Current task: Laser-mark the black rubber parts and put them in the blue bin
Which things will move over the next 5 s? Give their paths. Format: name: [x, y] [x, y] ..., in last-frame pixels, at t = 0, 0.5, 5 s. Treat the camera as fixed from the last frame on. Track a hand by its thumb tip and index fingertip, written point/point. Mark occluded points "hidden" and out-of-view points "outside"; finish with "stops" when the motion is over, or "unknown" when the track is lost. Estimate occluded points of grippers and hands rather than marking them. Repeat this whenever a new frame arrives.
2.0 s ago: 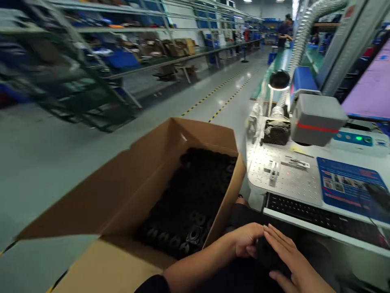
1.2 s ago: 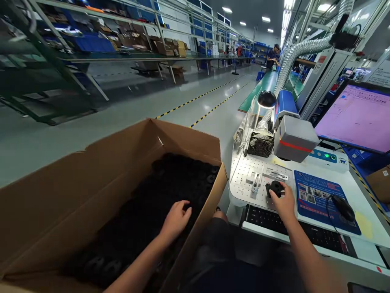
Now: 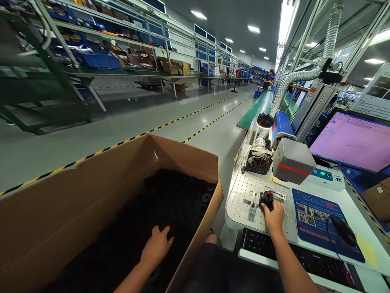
left hand: [170, 235]/[168, 230] [164, 237]/[154, 235] unknown

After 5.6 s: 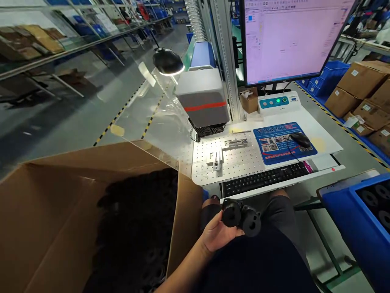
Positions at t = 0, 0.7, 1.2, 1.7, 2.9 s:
black round rubber part: [250, 221] [230, 235] [229, 159] [223, 156] [227, 154]
black round rubber part: [231, 212] [214, 225] [173, 223] [166, 224] [167, 223]
left hand: [223, 211]/[238, 209] [206, 222]/[225, 220] [166, 223]/[180, 214] [159, 225]/[173, 216] [161, 224]/[175, 216]

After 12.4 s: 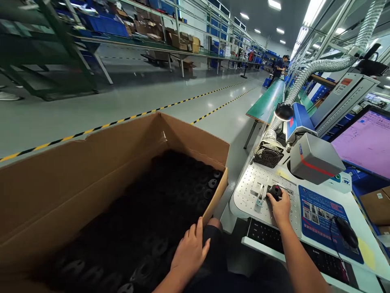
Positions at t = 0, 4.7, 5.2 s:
left hand: [205, 236]/[200, 219] [215, 235]/[213, 215] [204, 216]/[203, 205]

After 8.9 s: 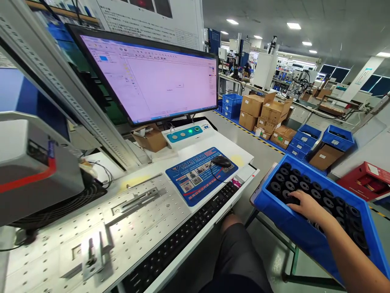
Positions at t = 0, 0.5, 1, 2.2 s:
right hand: [288, 204]/[287, 196] [291, 203]/[287, 196] [235, 251]/[228, 239] [126, 282]/[140, 246]

